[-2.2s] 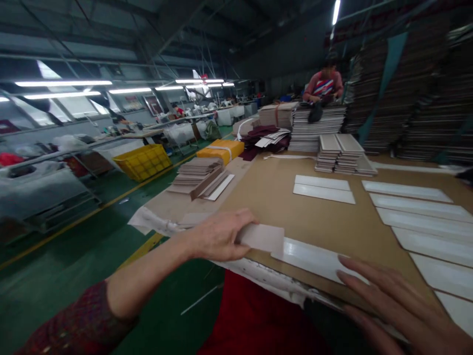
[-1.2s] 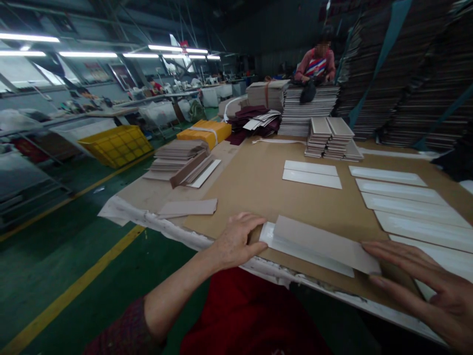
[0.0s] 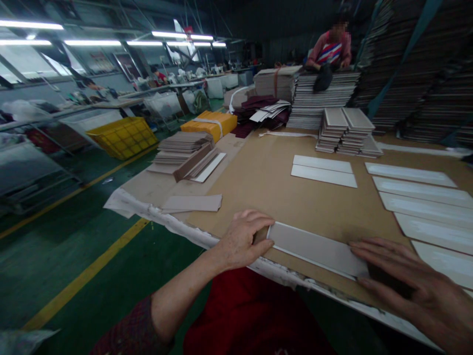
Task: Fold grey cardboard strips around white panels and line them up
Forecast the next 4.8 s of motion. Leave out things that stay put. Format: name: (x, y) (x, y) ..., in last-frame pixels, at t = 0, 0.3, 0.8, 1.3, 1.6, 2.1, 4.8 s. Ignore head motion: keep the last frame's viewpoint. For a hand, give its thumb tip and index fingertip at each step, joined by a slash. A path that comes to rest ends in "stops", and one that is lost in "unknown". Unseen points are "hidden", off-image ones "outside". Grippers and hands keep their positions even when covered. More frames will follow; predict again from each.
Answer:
grey cardboard strip: (316, 249) (316, 250) (311, 247) (310, 246) (307, 245) (307, 246) hidden
white rectangular panel: (315, 251) (315, 252) (311, 249) (310, 247) (307, 246) (306, 247) hidden
left hand: (274, 243)/(278, 226) (274, 242)/(279, 229) (272, 240)/(277, 228) (271, 239)/(277, 229) (270, 240)/(278, 229) (280, 259)/(283, 234) (269, 242)/(281, 215)
right hand: (362, 280)/(349, 249) (361, 277)/(348, 249) (362, 274)/(346, 248) (364, 279)/(345, 251) (358, 277)/(343, 253) (345, 279)/(336, 254) (352, 178)/(351, 173)

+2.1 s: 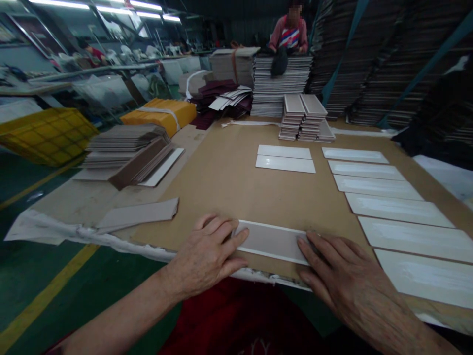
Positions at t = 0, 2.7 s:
left hand: (245, 262)/(248, 234) (234, 245)/(243, 215)
right hand: (306, 269)/(298, 244) (311, 165)/(310, 160)

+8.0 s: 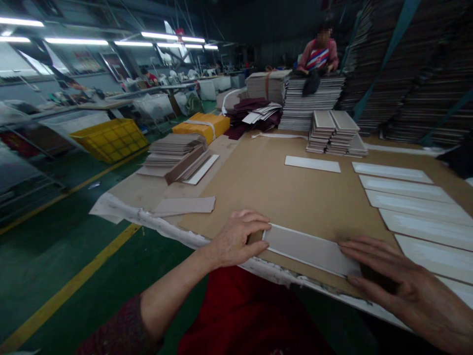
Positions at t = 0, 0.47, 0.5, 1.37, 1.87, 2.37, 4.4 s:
grey cardboard strip: (309, 249) (306, 247) (306, 246) (303, 246) (300, 245) (304, 248) hidden
white rectangular panel: (308, 251) (305, 249) (305, 249) (302, 248) (299, 247) (303, 249) hidden
left hand: (268, 245)/(274, 230) (267, 242)/(272, 229) (266, 242)/(272, 229) (265, 243)/(274, 231) (281, 285)/(285, 237) (272, 272)/(278, 236) (274, 200)/(279, 179)
right hand: (349, 276)/(338, 248) (351, 273)/(335, 247) (352, 273)/(336, 247) (343, 278)/(333, 253) (329, 284)/(321, 254) (348, 298)/(337, 252) (330, 168)/(328, 160)

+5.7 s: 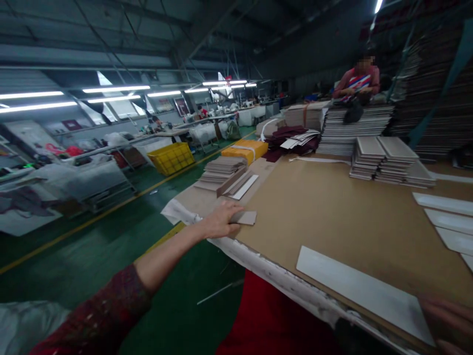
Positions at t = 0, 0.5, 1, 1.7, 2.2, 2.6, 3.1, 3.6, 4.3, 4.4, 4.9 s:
grey cardboard strip: (235, 217) (235, 216) (269, 232) (338, 277) (391, 273) (359, 281) (354, 279) (354, 280) (350, 274) (350, 274) (345, 272)
white rectangular panel: hidden hidden hidden (336, 292) (353, 283) (352, 294) (353, 288) (354, 285) (346, 280) (347, 280) (342, 278)
left hand: (239, 228)/(248, 213) (233, 224)/(240, 215) (267, 241)/(277, 225) (335, 296)/(353, 275) (306, 275)/(309, 248) (304, 275)/(309, 248) (307, 270)/(311, 251) (306, 270)/(311, 253) (304, 266)/(310, 253) stops

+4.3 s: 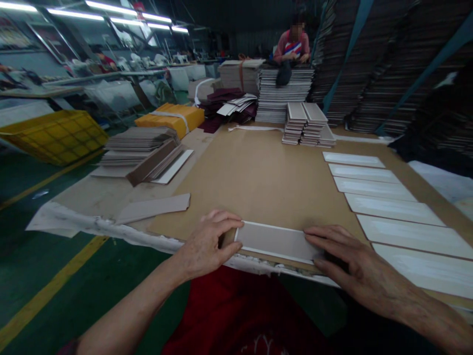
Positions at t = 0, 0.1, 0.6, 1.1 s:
left hand: (240, 243)/(246, 228) (240, 243)/(247, 228) (239, 245)/(246, 229) (254, 277)/(259, 234)
right hand: (317, 257)/(302, 239) (318, 257)/(301, 239) (316, 262)/(301, 243) (295, 274)/(289, 244)

